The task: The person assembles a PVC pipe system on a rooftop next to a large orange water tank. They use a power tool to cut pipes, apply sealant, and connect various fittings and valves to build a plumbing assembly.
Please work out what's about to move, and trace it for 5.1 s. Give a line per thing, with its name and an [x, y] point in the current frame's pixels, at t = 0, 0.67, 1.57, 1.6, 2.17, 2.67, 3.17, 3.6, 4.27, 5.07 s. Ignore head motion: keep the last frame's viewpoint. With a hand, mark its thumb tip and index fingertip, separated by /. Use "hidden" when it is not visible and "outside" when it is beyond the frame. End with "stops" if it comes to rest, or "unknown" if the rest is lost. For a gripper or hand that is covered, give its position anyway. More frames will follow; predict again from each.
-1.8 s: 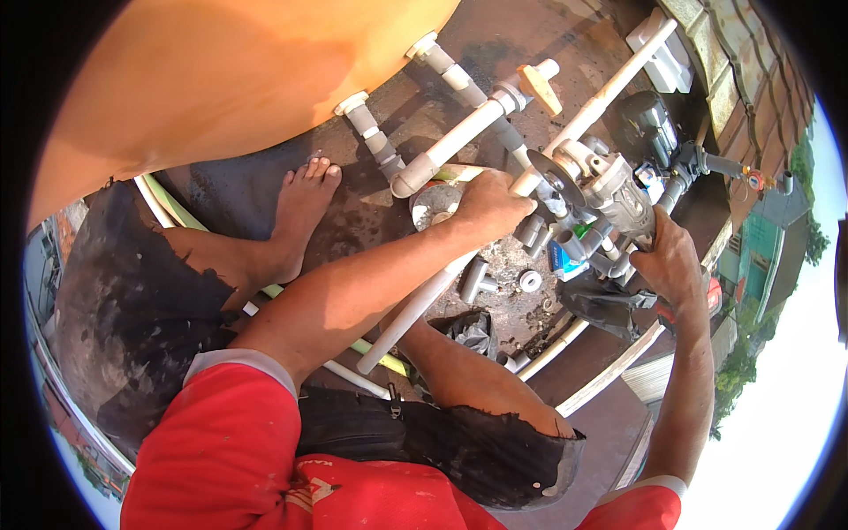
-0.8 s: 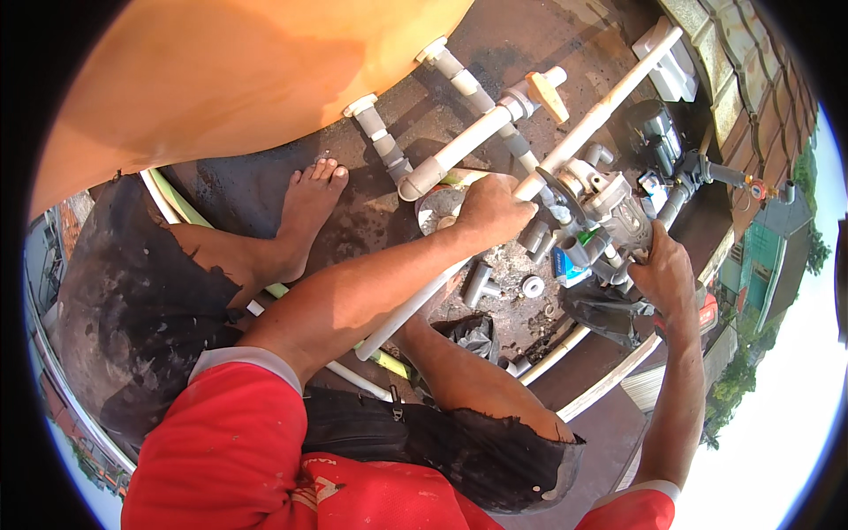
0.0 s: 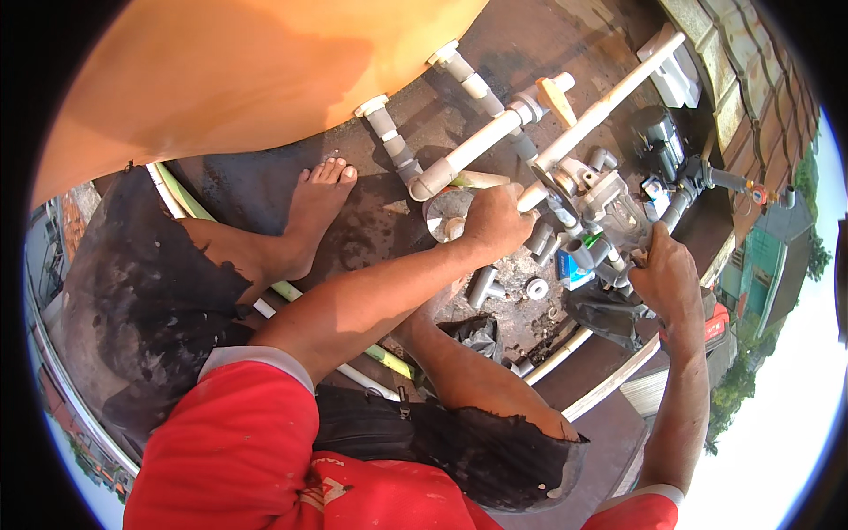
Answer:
angle grinder: [612, 208] [596, 360] [528, 329] [527, 330] [530, 330] [536, 339] stops
white PVC pipe length: [525, 201] [498, 279] [474, 260] [474, 260] [541, 335] [649, 416] [525, 326] [514, 300] [507, 349] [507, 349]
gray PVC tee fitting: [485, 286] [485, 286] [485, 286] [485, 286] [485, 286] [485, 286] [481, 281] [479, 291] [393, 241] [439, 249]
can of PVC glue: [449, 215] [449, 215] [449, 215] [449, 215] [449, 215] [449, 215] [449, 215] [449, 215] [449, 215] [470, 213]
white glue cap with applicator brush: hidden [461, 224] [461, 224] [461, 224] [461, 224] [461, 224] [461, 224] [461, 224] [459, 224] [483, 235]
left hand: [532, 212]/[522, 205] [476, 275]/[465, 258] [432, 246]/[439, 232] [431, 245]/[437, 231] [469, 277]/[501, 256] [672, 321]/[706, 299] [491, 276]/[471, 257] [487, 295]/[489, 269] [404, 241]/[395, 209] [436, 262]/[465, 196]
right hand: [644, 262]/[655, 247] [555, 395]/[564, 370] [501, 353]/[503, 344] [501, 352]/[502, 343] [505, 352]/[514, 351] [544, 329]/[547, 319] [459, 348]/[472, 354] [458, 339]/[471, 345] [452, 236]/[473, 228] [464, 260]/[475, 234]

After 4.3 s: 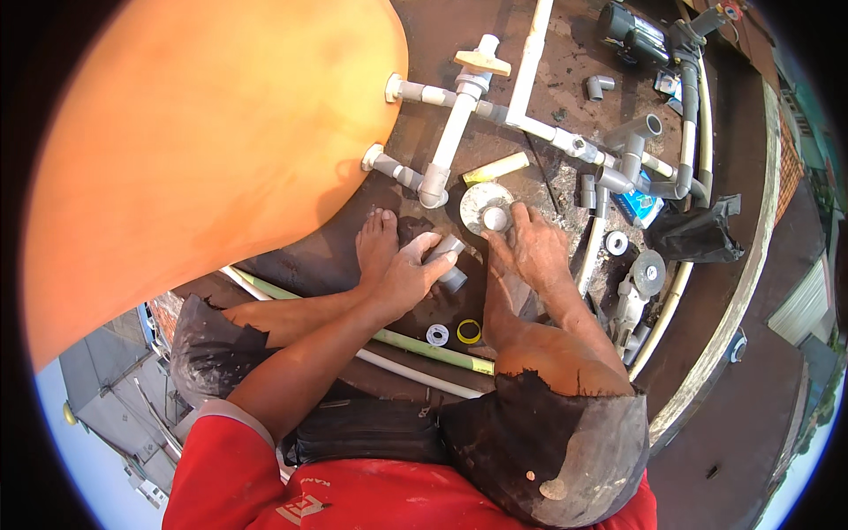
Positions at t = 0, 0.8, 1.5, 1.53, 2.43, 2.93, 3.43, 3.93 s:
gray PVC tee fitting: [445, 261] [494, 251] [475, 237] [473, 237] [481, 235] [470, 241] [469, 247] [505, 265]
can of PVC glue: [486, 208] [505, 204] [497, 204] [497, 204] [497, 204] [497, 204] [489, 198] [522, 210]
white glue cap with applicator brush: [494, 219] [521, 218] [570, 229] [570, 228] [561, 224] [550, 222] [497, 207] [539, 231]
left hand: [450, 256]/[435, 232] [495, 263]/[493, 192] [489, 253]/[478, 216] [489, 253]/[479, 216] [482, 248]/[486, 214] [476, 254]/[472, 229] [480, 259]/[475, 230] [507, 273]/[513, 256]
right hand: [499, 233]/[516, 217] [523, 251]/[520, 221] [567, 246]/[572, 220] [567, 247]/[572, 220] [552, 244]/[565, 210] [545, 236]/[556, 211] [498, 225]/[498, 205] [532, 250]/[533, 224]

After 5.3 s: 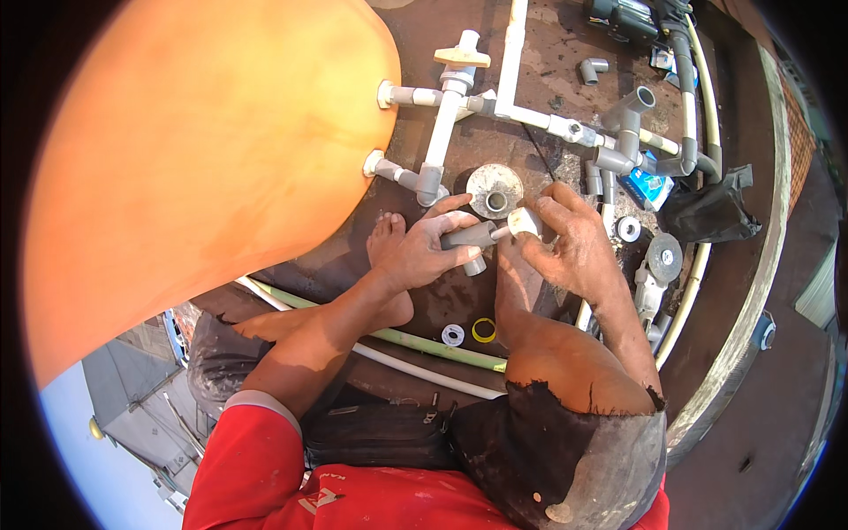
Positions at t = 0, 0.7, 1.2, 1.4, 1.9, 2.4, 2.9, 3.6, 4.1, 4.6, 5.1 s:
gray PVC tee fitting: [469, 241] [478, 250] [476, 243] [476, 246] [477, 256] [471, 248] [470, 251] [467, 263] [477, 268] stops
can of PVC glue: [494, 191] [501, 192] [499, 190] [498, 191] [513, 183] stops
white glue cap with applicator brush: [523, 223] [508, 202] [509, 199] [508, 200] [523, 193] [559, 117] [559, 136] [519, 162] [525, 103] [563, 107] [539, 140]
left hand: [474, 254]/[479, 227] [476, 264]/[485, 243] [478, 258]/[486, 240] [476, 255]/[484, 234] [469, 267]/[479, 248] [467, 263]/[478, 242] [467, 265]/[479, 239] [465, 278]/[479, 254] [478, 284]/[484, 255] [479, 280]/[484, 253] [474, 285]/[481, 262]
right hand: [530, 233]/[528, 203] [516, 219]/[511, 202] [511, 215]/[512, 188] [508, 213]/[509, 186] [522, 207]/[526, 178] [552, 127]/[573, 111] [549, 144]/[574, 135] [526, 164]/[526, 165] [528, 114]/[522, 82] [556, 114]/[566, 92] [537, 149]/[546, 135]

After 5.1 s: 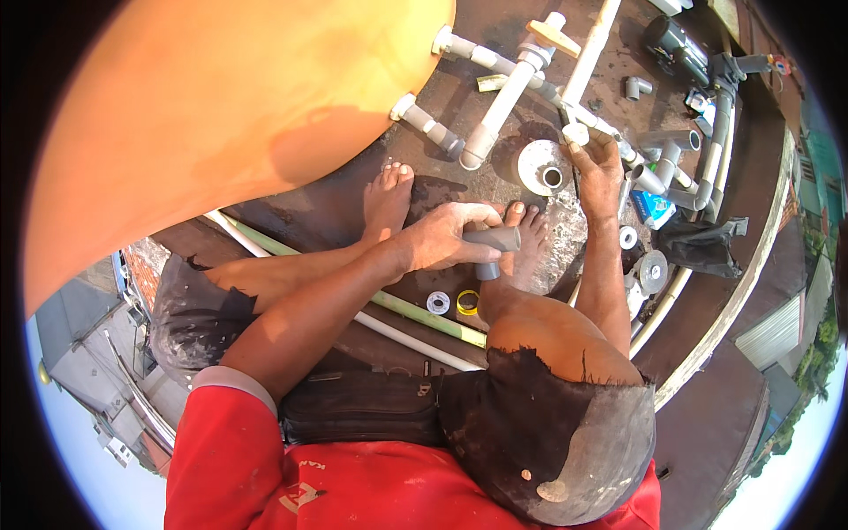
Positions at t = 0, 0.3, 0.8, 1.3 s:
gray PVC tee fitting: [492, 241] [492, 238] [499, 229] [514, 205]
white glue cap with applicator brush: [575, 134] [586, 146] [586, 164] [559, 182]
left hand: [491, 259]/[498, 237] [492, 256]/[501, 236] [503, 244]/[509, 220] [520, 204]/[517, 198]
right hand: [572, 142]/[581, 131] [583, 153]/[591, 142] [586, 172]/[591, 160] [558, 195]/[567, 168]

